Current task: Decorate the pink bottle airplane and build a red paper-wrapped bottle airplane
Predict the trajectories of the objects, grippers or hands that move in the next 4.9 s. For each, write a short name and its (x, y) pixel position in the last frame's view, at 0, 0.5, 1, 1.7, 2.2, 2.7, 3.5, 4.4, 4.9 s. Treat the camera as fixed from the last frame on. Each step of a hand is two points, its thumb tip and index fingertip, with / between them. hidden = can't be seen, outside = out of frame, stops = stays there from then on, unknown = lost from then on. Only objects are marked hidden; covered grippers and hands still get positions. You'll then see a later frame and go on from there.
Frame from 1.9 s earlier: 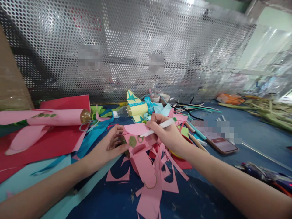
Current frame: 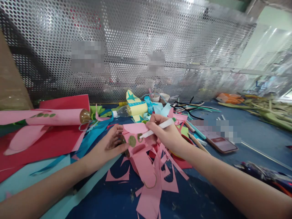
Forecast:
right hand: (145, 125)/(153, 130) (146, 128)/(153, 132) (147, 126)/(154, 131) (152, 117)/(160, 127) (147, 117)/(155, 127) (144, 124)/(154, 130) (145, 123)/(155, 129) stops

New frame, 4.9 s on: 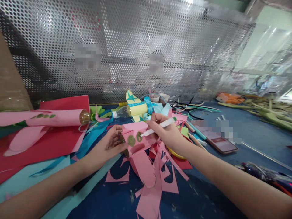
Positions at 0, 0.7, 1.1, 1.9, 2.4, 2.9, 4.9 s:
white marker with green end: (158, 127) (159, 128) (158, 128) (182, 104) (174, 135) (172, 146) (169, 148)
left hand: (132, 142)/(125, 133) (131, 141)/(126, 133) (132, 142)/(126, 134) (123, 138)/(122, 127) (124, 143)/(125, 130) (124, 136)/(126, 133) (124, 129)/(128, 134)
right hand: (146, 123)/(154, 129) (146, 125)/(154, 130) (146, 126)/(154, 131) (174, 90)/(176, 105) (164, 127)/(167, 134) (159, 141)/(167, 145) (157, 143)/(166, 148)

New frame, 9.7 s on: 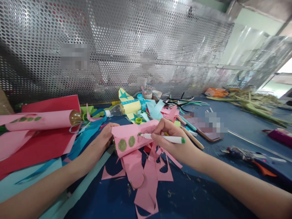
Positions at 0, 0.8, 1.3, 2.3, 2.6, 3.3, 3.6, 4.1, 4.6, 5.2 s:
right hand: (151, 134)/(159, 137) (149, 138)/(157, 140) (149, 140)/(157, 142) (149, 140)/(157, 142) (150, 140)/(158, 142) (150, 140)/(159, 142) (151, 141)/(160, 143) (153, 139)/(161, 141) (153, 138)/(161, 140) (154, 136)/(161, 139)

